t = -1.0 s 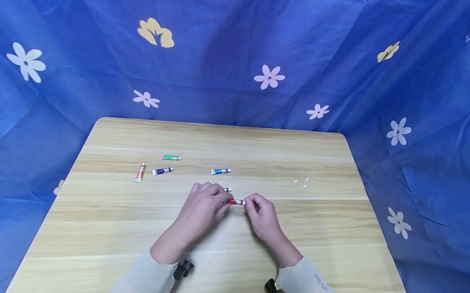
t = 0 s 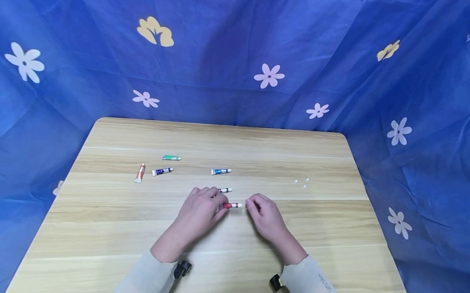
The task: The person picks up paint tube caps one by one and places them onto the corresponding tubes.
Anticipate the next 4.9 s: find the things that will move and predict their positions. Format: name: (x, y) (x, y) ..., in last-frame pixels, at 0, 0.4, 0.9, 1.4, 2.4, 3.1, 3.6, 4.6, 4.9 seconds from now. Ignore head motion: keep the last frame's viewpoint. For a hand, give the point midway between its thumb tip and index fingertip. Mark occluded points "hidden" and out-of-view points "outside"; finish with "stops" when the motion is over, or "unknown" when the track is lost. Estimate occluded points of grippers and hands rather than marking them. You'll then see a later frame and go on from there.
small white cap: (305, 186) (305, 186) (305, 186) (305, 186) (305, 186) (299, 184) (296, 183) (271, 187) (263, 192)
left hand: (214, 208) (211, 210) (209, 212) (209, 212) (208, 211) (186, 196) (160, 184) (125, 170) (127, 173)
right hand: (234, 205) (240, 200) (260, 189) (278, 185) (293, 185) (291, 184) (284, 183) (259, 189) (252, 194)

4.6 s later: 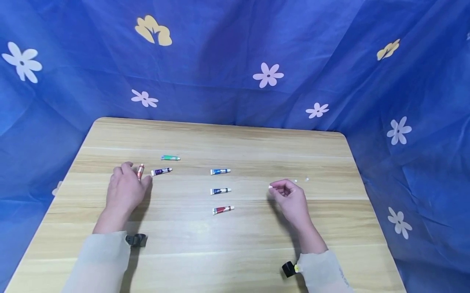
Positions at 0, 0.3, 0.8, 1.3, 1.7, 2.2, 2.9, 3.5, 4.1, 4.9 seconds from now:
orange paint tube: (140, 172) (140, 172) (141, 172) (145, 170) (158, 172) (184, 176) (214, 191) (230, 202) stops
small white cap: (270, 187) (263, 192) (261, 194) (261, 194) (260, 192) (256, 192) (251, 195) (240, 202) stops
left hand: (124, 170) (125, 174) (122, 174) (129, 173) (141, 174) (168, 177) (199, 194) (215, 205) stops
right hand: (258, 189) (251, 194) (249, 196) (248, 195) (248, 194) (244, 194) (238, 197) (228, 205) (227, 204) (231, 202)

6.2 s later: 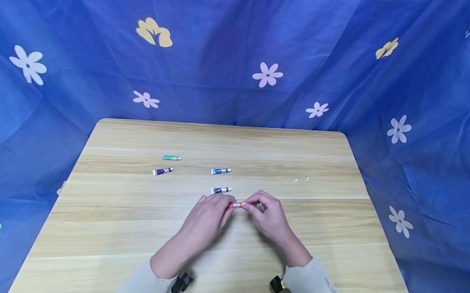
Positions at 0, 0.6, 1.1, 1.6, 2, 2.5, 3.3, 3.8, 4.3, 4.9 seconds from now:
orange paint tube: (236, 205) (233, 206) (233, 208) (230, 216) (227, 218) (226, 219) stops
small white cap: (245, 204) (242, 204) (241, 206) (238, 213) (235, 217) stops
small white cap: (296, 181) (296, 181) (296, 181) (296, 181) (296, 181) (296, 180) hidden hidden (280, 179) (267, 187)
left hand: (223, 207) (219, 208) (217, 212) (214, 216) (212, 218) (210, 219) (185, 205) (155, 185) (146, 173) (148, 172)
right hand: (230, 207) (230, 206) (231, 203) (255, 186) (271, 181) (283, 180) (283, 181) (278, 180) (268, 181) (255, 189)

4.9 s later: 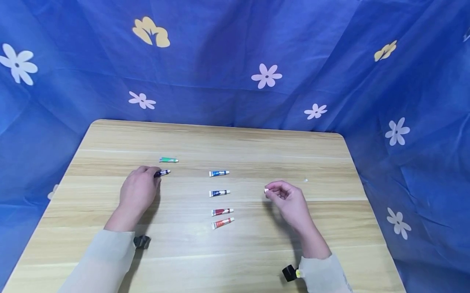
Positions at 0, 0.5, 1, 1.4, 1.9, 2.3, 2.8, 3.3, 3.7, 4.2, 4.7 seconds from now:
purple paint tube: (162, 173) (161, 173) (172, 174) (190, 179) (212, 191) (222, 199) (228, 202) stops
small white cap: (266, 190) (261, 191) (258, 193) (253, 196) (247, 199) (238, 201) stops
left hand: (145, 175) (143, 177) (155, 177) (174, 182) (196, 193) (206, 200) (212, 202) stops
right hand: (254, 192) (250, 193) (246, 195) (241, 198) (234, 200) (226, 203) (226, 203) (226, 203) (226, 203) (230, 205) (230, 203)

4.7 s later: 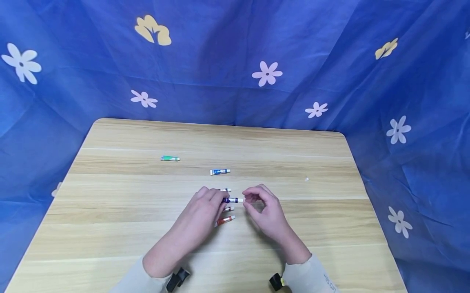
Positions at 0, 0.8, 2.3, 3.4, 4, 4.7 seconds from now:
purple paint tube: (231, 200) (233, 204) (233, 205) (226, 230) stops
small white cap: (241, 200) (244, 204) (242, 205) (236, 229) (235, 232) (234, 239)
left hand: (215, 201) (218, 204) (218, 208) (212, 233) (211, 237) (200, 224)
right hand: (231, 201) (231, 202) (229, 208) (275, 182) (296, 180) (294, 179)

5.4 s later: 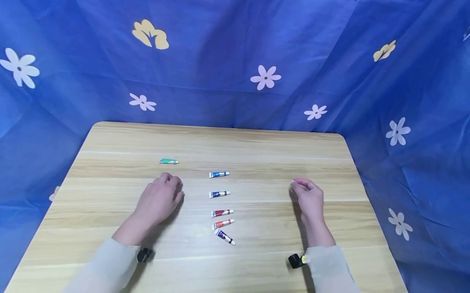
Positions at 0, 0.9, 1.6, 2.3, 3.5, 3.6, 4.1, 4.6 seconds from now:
green paint tube: (169, 161) (171, 162) (174, 165) (200, 180) (233, 209) (233, 209) (236, 212) (234, 208)
small white cap: (293, 181) (256, 204) (254, 208) (249, 205) (239, 208) (239, 209) (243, 211) (241, 208)
left hand: (167, 190) (155, 163) (157, 165) (183, 182) (217, 212) stops
right hand: (281, 182) (245, 207) (242, 210) (238, 207) (228, 211) (228, 211) (233, 213) (230, 210)

